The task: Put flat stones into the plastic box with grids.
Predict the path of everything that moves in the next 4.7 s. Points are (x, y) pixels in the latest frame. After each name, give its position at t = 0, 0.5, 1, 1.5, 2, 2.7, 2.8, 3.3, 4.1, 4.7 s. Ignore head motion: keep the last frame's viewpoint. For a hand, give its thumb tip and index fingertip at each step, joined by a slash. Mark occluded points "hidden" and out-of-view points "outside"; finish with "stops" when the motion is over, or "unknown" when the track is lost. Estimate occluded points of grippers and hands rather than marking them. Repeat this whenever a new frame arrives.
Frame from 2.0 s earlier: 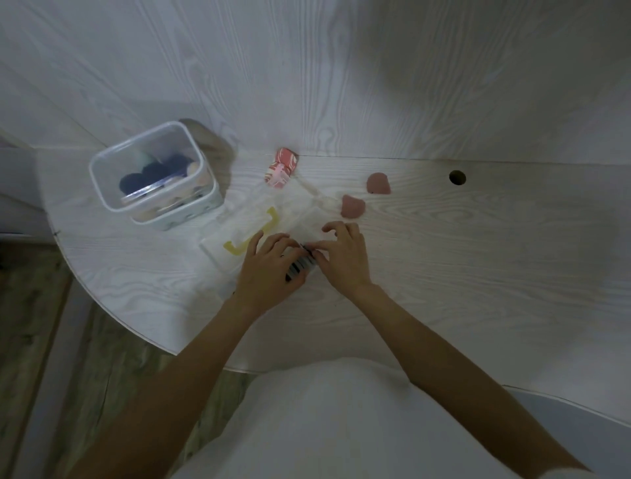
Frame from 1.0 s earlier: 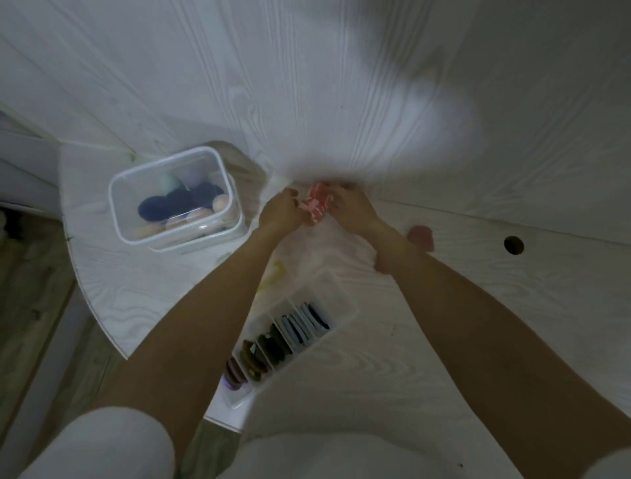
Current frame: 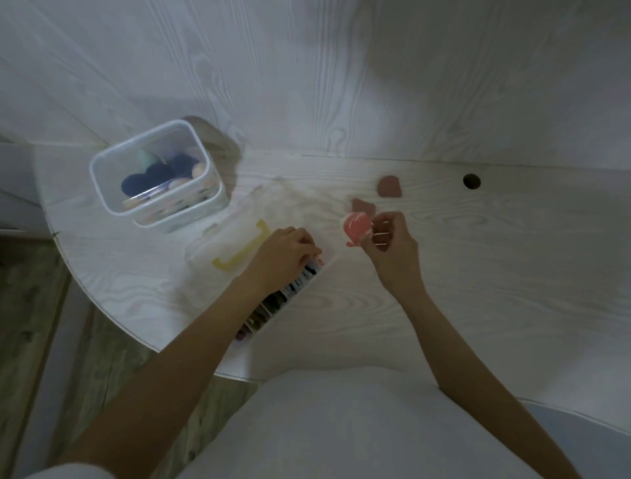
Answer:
coral and white patterned flat piece: (357, 227) (318, 240) (317, 254) (324, 257) stops
dusty red flat piece: (363, 206) (363, 206) (363, 206) (360, 210) (320, 231) (319, 248) hidden hidden hidden hidden
dusty red flat piece: (388, 187) (388, 187) (388, 187) (388, 187) (388, 187) (388, 187) (388, 187) (382, 197) (324, 239) (318, 247)
right hand: (363, 231)/(374, 222) (318, 240)/(330, 243) (318, 252)/(322, 254) (358, 212)/(365, 197) (317, 228)/(329, 238) (322, 249)/(327, 257) (338, 228)/(339, 233) (381, 200)/(379, 196) (316, 228)/(324, 237) (321, 245)/(324, 249)

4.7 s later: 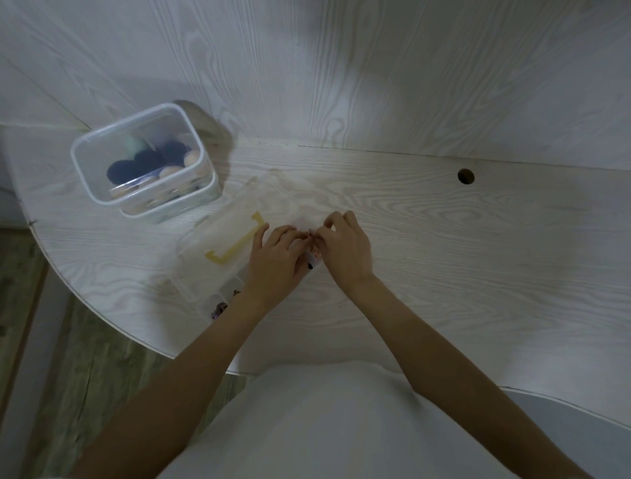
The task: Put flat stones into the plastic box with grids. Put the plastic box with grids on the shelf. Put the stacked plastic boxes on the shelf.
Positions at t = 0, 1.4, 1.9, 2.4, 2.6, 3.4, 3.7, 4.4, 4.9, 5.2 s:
clear compartment box with yellow handle: (252, 255) (273, 259) (303, 270) (305, 269) (324, 262) (542, 230) (584, 189) (591, 176) stops
stacked clear boxes of sponges: (146, 162) (146, 162) (146, 162) (146, 162) (146, 162) (146, 162) (146, 162) (146, 162) (146, 162) (176, 162)
left hand: (306, 252)/(306, 241) (219, 280)/(168, 254) (276, 293)/(235, 253) (280, 293)/(230, 249) (286, 279)/(252, 251) (556, 245)/(539, 223) (595, 202)/(565, 192) (560, 201)/(567, 191) (145, 249)/(147, 248) (91, 183)/(100, 186)
right hand: (318, 238)/(322, 242) (321, 220)/(319, 192) (339, 297)/(343, 269) (344, 297)/(345, 251) (366, 295)/(398, 240) outside outside (606, 218)/(595, 204) (257, 215)/(261, 202) (185, 136)/(197, 140)

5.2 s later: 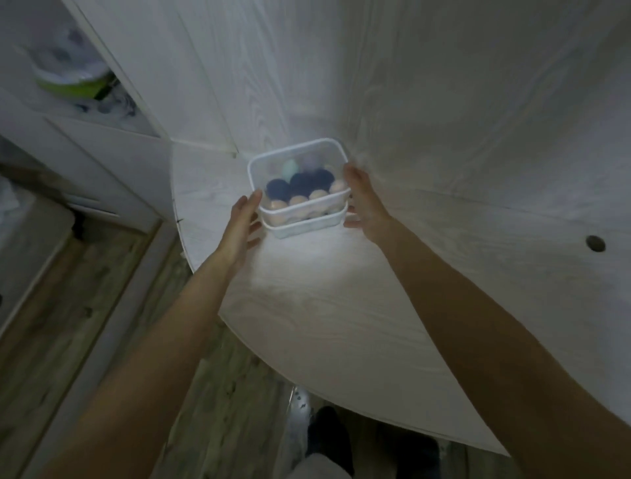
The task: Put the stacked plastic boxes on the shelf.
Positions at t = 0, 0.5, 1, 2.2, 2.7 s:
stacked clear boxes of sponges: (301, 188) (368, 219) outside outside outside
left hand: (261, 193)/(252, 198) (358, 236)/(342, 208) outside outside outside
right hand: (345, 165)/(343, 171) (439, 236)/(443, 222) outside outside outside

